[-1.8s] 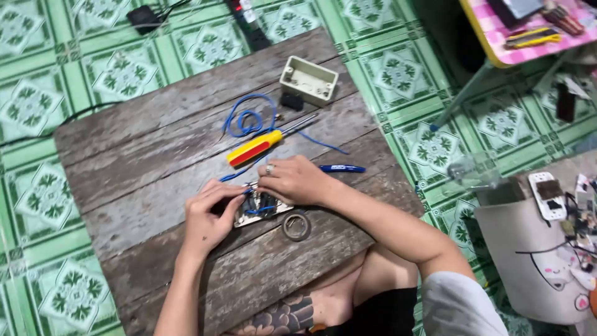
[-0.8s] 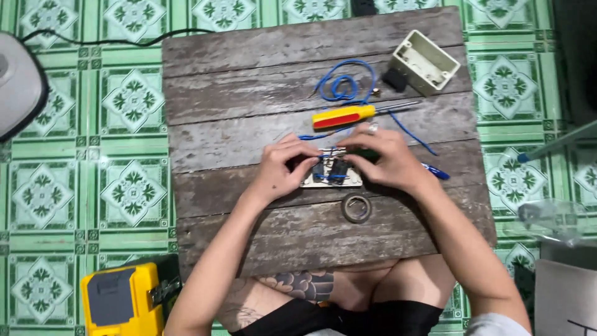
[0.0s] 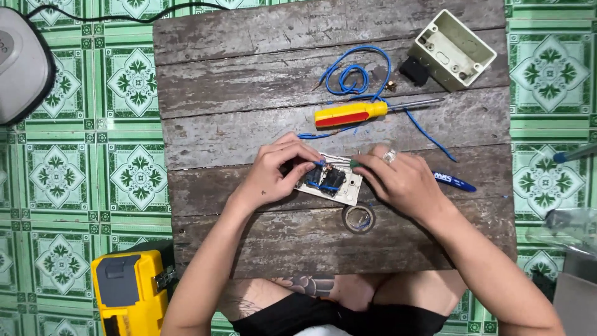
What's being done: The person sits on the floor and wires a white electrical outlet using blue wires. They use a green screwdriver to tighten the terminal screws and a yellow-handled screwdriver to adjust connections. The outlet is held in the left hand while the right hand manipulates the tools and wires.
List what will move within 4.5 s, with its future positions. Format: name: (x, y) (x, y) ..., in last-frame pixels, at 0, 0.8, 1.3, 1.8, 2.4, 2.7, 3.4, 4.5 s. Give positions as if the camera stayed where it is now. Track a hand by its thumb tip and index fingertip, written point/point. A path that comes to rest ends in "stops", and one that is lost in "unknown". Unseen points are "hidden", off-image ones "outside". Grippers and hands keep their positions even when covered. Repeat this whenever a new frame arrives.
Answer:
green screwdriver: (356, 163) (356, 161) (356, 171) (360, 173) (363, 178) (365, 179) (370, 172) (367, 173)
right hand: (357, 167)/(356, 160) (359, 166)/(352, 164) (358, 171)/(357, 172) (361, 178)/(362, 170) (358, 179)/(360, 174) (360, 177)/(363, 173) (357, 179)/(361, 161) (359, 173)/(363, 166)

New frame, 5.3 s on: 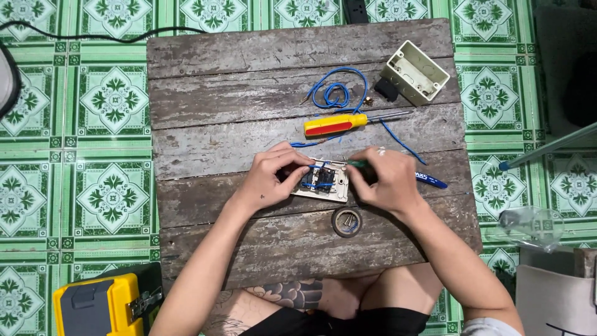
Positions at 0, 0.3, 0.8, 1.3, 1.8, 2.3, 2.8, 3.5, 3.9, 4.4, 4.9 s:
white electrical outlet with blue wires: (320, 180) (322, 175) (315, 177) (317, 169) (318, 168) (315, 161) (317, 159) (310, 164) stops
green screwdriver: (355, 164) (366, 145) (376, 150) stops
left hand: (307, 166)/(309, 167) (307, 161)/(312, 158) (301, 161)/(309, 158) (310, 170)/(307, 164) (316, 174)/(318, 177) (304, 174)/(306, 168) (306, 173)/(310, 166) (304, 159)/(305, 147) (310, 155)/(313, 149) (310, 156)/(312, 155) (306, 156)/(310, 151)
right hand: (348, 164)/(352, 158) (363, 147)/(364, 141) (318, 187)/(324, 160) (325, 176)/(321, 150) (322, 180)/(318, 150) (324, 174)/(315, 147) (324, 172)/(315, 146) (325, 172)/(314, 148) (321, 173)/(315, 145) (322, 179)/(316, 149) (325, 178)/(317, 146)

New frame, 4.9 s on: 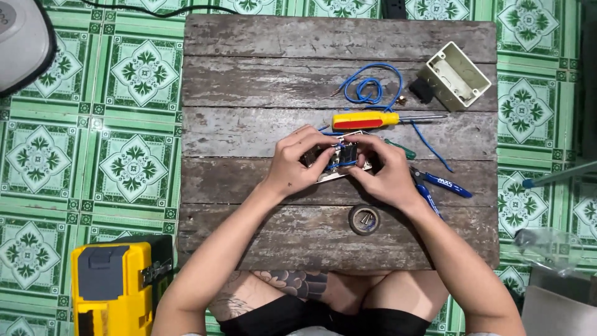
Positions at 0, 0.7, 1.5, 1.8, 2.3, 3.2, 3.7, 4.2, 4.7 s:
left hand: (333, 147)/(337, 143) (332, 150)/(338, 148) (338, 168)/(342, 141) (340, 168)/(343, 140) (336, 171)/(341, 145) stops
right hand: (347, 172)/(344, 138) (343, 167)/(343, 143) (397, 138)/(390, 115) (355, 158)/(358, 150) (361, 153)/(362, 146) (352, 161)/(354, 150) (351, 159)/(358, 155) stops

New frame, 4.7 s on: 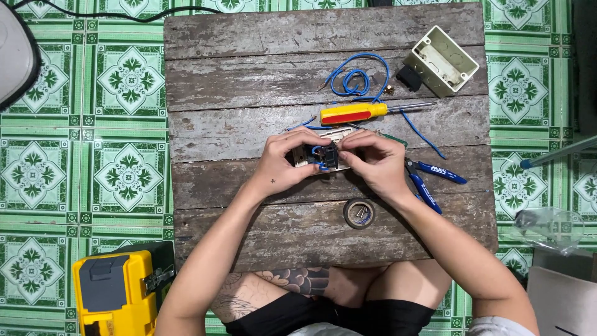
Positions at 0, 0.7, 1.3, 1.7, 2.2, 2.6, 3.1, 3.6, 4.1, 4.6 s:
left hand: (321, 165)/(328, 142) (327, 167)/(330, 142) (327, 165)/(333, 139) (320, 147)/(323, 142) (322, 147)/(324, 145) (323, 146)/(325, 145) (328, 152)/(332, 136) (336, 170)/(338, 135) (326, 153)/(333, 141) (339, 159)/(341, 140)
right hand: (338, 155)/(344, 149) (341, 151)/(345, 142) (337, 158)/(344, 141) (336, 159)/(344, 142) (337, 159)/(344, 140) (339, 157)/(347, 137) (338, 157)/(345, 138) (334, 153)/(342, 132) (335, 158)/(341, 136) (336, 158)/(342, 140)

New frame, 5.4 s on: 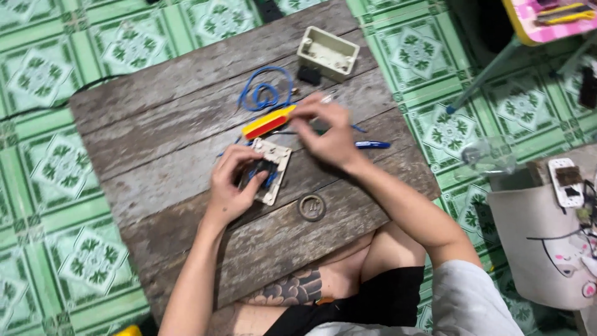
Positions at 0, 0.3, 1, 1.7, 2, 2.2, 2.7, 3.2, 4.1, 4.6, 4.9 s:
white electrical outlet with blue wires: (266, 173) (263, 178) (263, 186) (267, 180) (266, 180) (267, 180) (269, 184) (269, 182) (277, 191) (272, 189) (270, 185)
green screwdriver: (320, 131) (320, 131) (306, 111) (291, 146) (292, 146) (290, 145) (285, 149) (282, 151) (294, 145) stops
left hand: (267, 169)/(262, 157) (266, 174)/(261, 153) (265, 177)/(264, 163) (268, 174)/(263, 164) (266, 172)/(261, 164) (267, 172)/(262, 164) (268, 175)/(264, 165) (265, 176)/(260, 169) (275, 181)/(269, 171) (270, 181)/(266, 173) (271, 176)/(265, 163)
right hand: (294, 119)/(289, 117) (315, 107)/(308, 107) (298, 119)/(303, 103) (279, 158)/(294, 137) (281, 157)/(297, 138) (282, 156)/(294, 136) (273, 155)/(280, 135) (277, 161)/(283, 132) (285, 161)/(309, 110) (273, 169)/(276, 136) (272, 166)/(273, 149)

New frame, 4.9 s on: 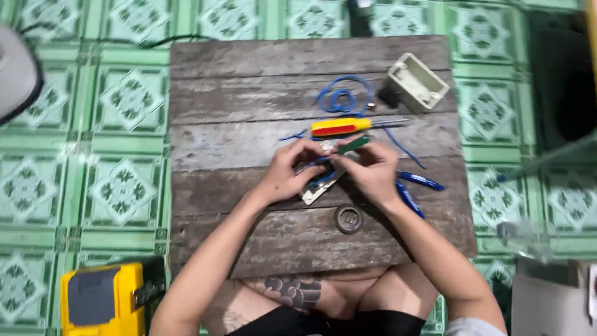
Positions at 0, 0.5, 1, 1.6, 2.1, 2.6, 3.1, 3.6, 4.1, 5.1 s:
white electrical outlet with blue wires: (320, 175) (318, 173) (317, 173) (316, 172) (314, 172) (311, 167) stops
left hand: (323, 168)/(323, 154) (321, 166)/(319, 151) (322, 165)/(319, 151) (323, 165)/(321, 150) (321, 166)/(313, 155) (320, 163)/(308, 155) (314, 160)/(312, 159) (313, 166)/(311, 162) (313, 168)/(313, 156) (313, 169)/(312, 156)
right hand: (328, 158)/(336, 144) (332, 153)/(339, 137) (329, 157)/(341, 131) (328, 157)/(333, 139) (331, 166)/(330, 162) (326, 168)/(328, 156) (327, 160)/(330, 150) (325, 169)/(326, 158) stops

